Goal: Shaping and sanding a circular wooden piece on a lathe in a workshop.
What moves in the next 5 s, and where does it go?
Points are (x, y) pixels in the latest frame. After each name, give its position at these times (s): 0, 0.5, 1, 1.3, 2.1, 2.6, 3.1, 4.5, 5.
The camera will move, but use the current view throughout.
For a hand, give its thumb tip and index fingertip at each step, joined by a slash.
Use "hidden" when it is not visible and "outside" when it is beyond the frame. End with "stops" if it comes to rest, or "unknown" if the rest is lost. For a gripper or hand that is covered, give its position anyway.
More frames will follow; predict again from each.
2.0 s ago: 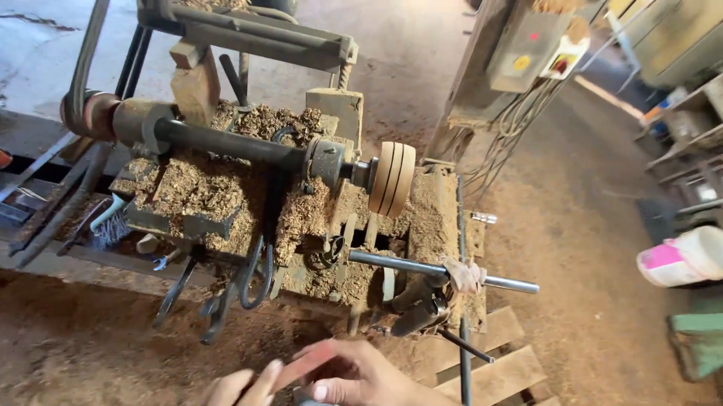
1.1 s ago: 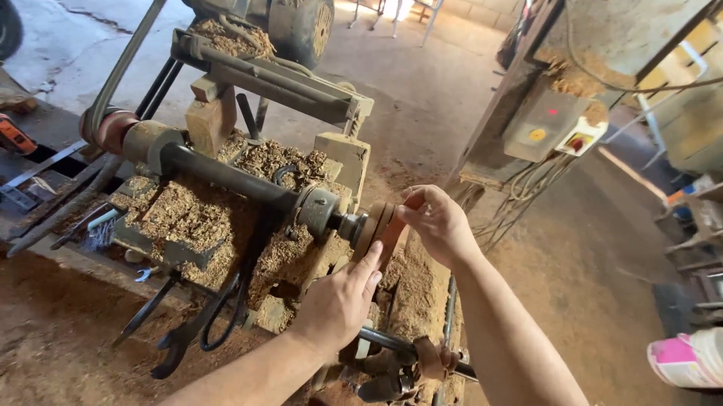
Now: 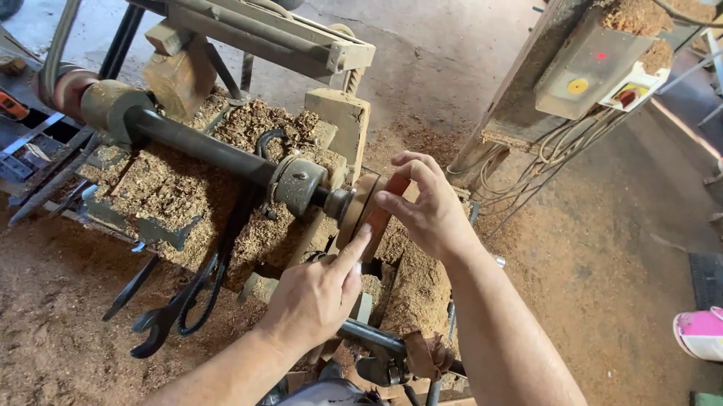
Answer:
red sandpaper strip: (383, 212) (369, 217) (350, 210) (346, 204) (375, 219) (390, 218) (388, 216) (347, 201) (375, 215)
left hand: (356, 271)/(363, 229) (355, 275)/(353, 231) (341, 270)/(339, 231) (340, 270)/(332, 219) (353, 272)/(362, 232) (366, 276)/(376, 237) (362, 273)/(371, 235) (341, 266)/(335, 219) (354, 272)/(364, 233)
right hand: (378, 198)/(391, 192) (365, 198)/(377, 196) (344, 192)/(359, 181) (339, 192)/(354, 185) (378, 201)/(390, 192) (388, 208)/(405, 196) (384, 204)/(402, 195) (340, 188)/(355, 177) (376, 199)/(391, 192)

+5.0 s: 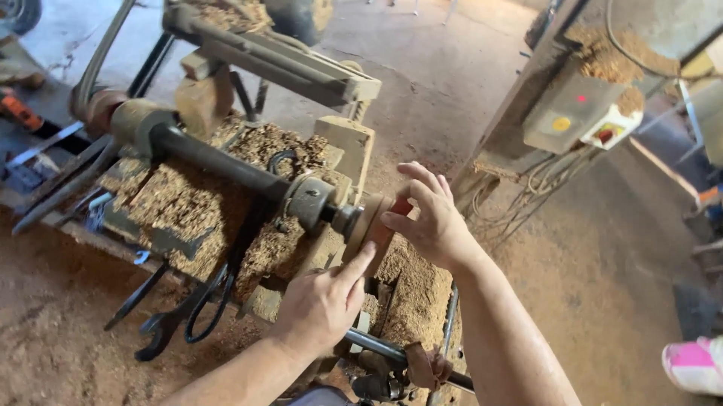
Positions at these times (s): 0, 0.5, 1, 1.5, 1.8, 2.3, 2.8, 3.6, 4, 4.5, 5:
red sandpaper strip: (384, 231) (398, 233) (394, 232) (386, 231) (371, 225) (355, 221) (376, 233) (386, 258) (382, 254) (375, 255) (376, 241)
left hand: (363, 283)/(374, 247) (370, 285)/(382, 252) (369, 285)/(377, 253) (364, 284)/(372, 251) (358, 283)/(359, 245) (347, 283)/(345, 238) (356, 284)/(364, 253) (366, 289)/(379, 296) (360, 290)/(362, 250) (359, 288)/(362, 244) (363, 274)/(368, 240)
right hand: (386, 217)/(399, 210) (397, 222)/(414, 220) (393, 221)/(409, 217) (384, 218)/(398, 212) (366, 212)/(378, 199) (348, 208)/(361, 200) (380, 222)/(397, 220) (411, 222)/(411, 214) (409, 223)/(411, 214) (400, 226)/(403, 213) (397, 237)/(392, 225)

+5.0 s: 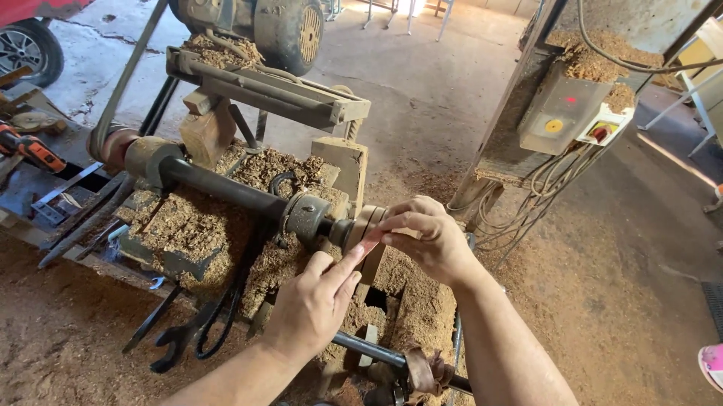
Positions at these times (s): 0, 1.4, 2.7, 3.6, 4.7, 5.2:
red sandpaper strip: (366, 246) (346, 253) (351, 248) (364, 252) (340, 242) (349, 248)
left hand: (356, 279)/(359, 247) (341, 281)/(345, 267) (341, 282)/(346, 261) (351, 280)/(354, 266) (331, 278)/(337, 271) (334, 277)/(345, 271)
right hand: (385, 241)/(380, 230) (360, 241)/(360, 235) (364, 237)/(367, 234) (376, 247)/(377, 240) (347, 232)/(351, 226) (362, 239)/(364, 233)

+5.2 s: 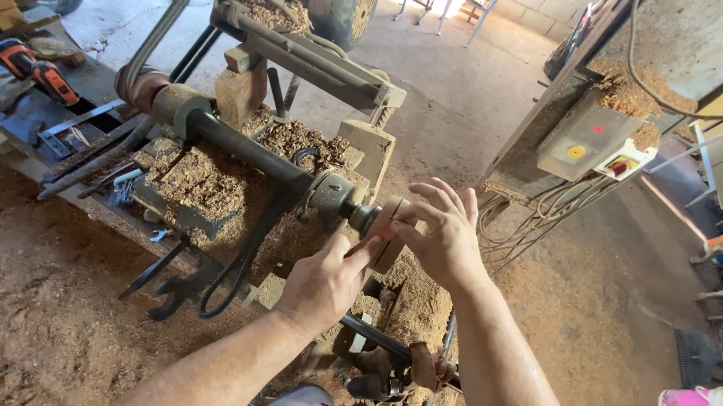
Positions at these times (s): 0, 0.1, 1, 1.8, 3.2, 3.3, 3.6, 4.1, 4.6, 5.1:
red sandpaper strip: (380, 235) (385, 238) (385, 230) (380, 256) (431, 212) (432, 212) (425, 212) (404, 201) (387, 193) (383, 193)
left hand: (359, 260)/(370, 256) (364, 264)/(376, 259) (365, 260)/(373, 238) (373, 264)/(385, 284) (391, 271)/(402, 243) (390, 271)/(403, 243) (385, 271)/(398, 242) (369, 258)/(379, 239) (356, 254)/(367, 242) (354, 255)/(364, 239)
right hand: (395, 228)/(398, 222) (399, 231)/(402, 226) (422, 213)/(432, 207) (421, 248)/(410, 245) (421, 216)/(424, 209) (419, 217)/(420, 204) (414, 218)/(421, 203) (392, 204)/(403, 207) (375, 199)/(392, 201) (370, 197)/(389, 201)

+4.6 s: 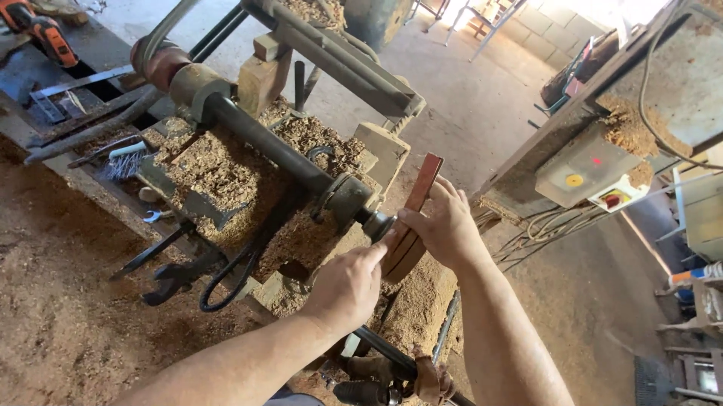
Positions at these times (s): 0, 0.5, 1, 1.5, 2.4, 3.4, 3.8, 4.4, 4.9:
red sandpaper strip: (412, 205) (409, 205) (434, 220) (447, 226) (421, 213) (406, 206) (405, 207) (407, 209) (432, 226)
left hand: (375, 263)/(386, 251) (372, 264)/(383, 249) (388, 269)/(410, 252) (388, 280)/(418, 254) (382, 268)/(396, 255) (364, 267)/(376, 247) (361, 267)/(374, 249) (360, 270)/(376, 251) (387, 277)/(401, 265)
right hand: (400, 210)/(416, 214) (396, 207)/(414, 213) (421, 222)/(428, 221) (434, 236)/(444, 199) (407, 224)/(419, 210) (400, 222)/(410, 205) (400, 219)/(407, 201) (404, 224)/(409, 207) (422, 233)/(424, 224)

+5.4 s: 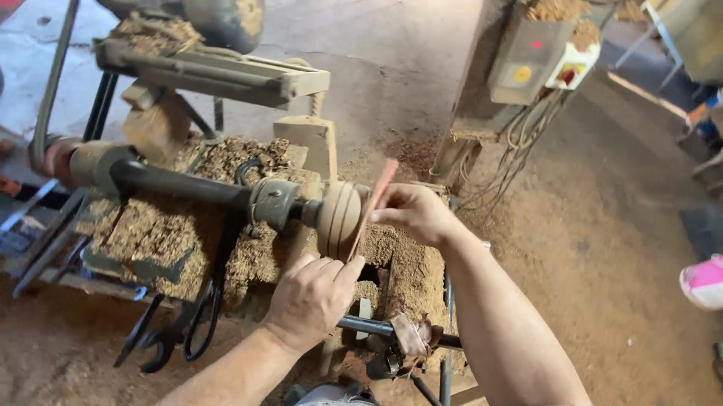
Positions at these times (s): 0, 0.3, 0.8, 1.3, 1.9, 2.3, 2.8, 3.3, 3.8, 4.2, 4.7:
red sandpaper strip: (371, 210) (370, 212) (371, 213) (372, 210) (373, 215) (370, 222) (367, 226) stops
left hand: (354, 270)/(364, 254) (351, 270)/(362, 263) (357, 272)/(365, 263) (359, 267)/(368, 262) (350, 265)/(370, 257) (356, 267)/(370, 259) (355, 268)/(366, 266) stops
right hand: (372, 215)/(383, 212) (369, 216)/(383, 201) (373, 205)/(371, 175) (373, 204)/(375, 173) (375, 213)/(373, 177) (374, 205)/(374, 180) (373, 200)/(380, 183) (372, 201)/(381, 184) (372, 203)/(382, 187) stops

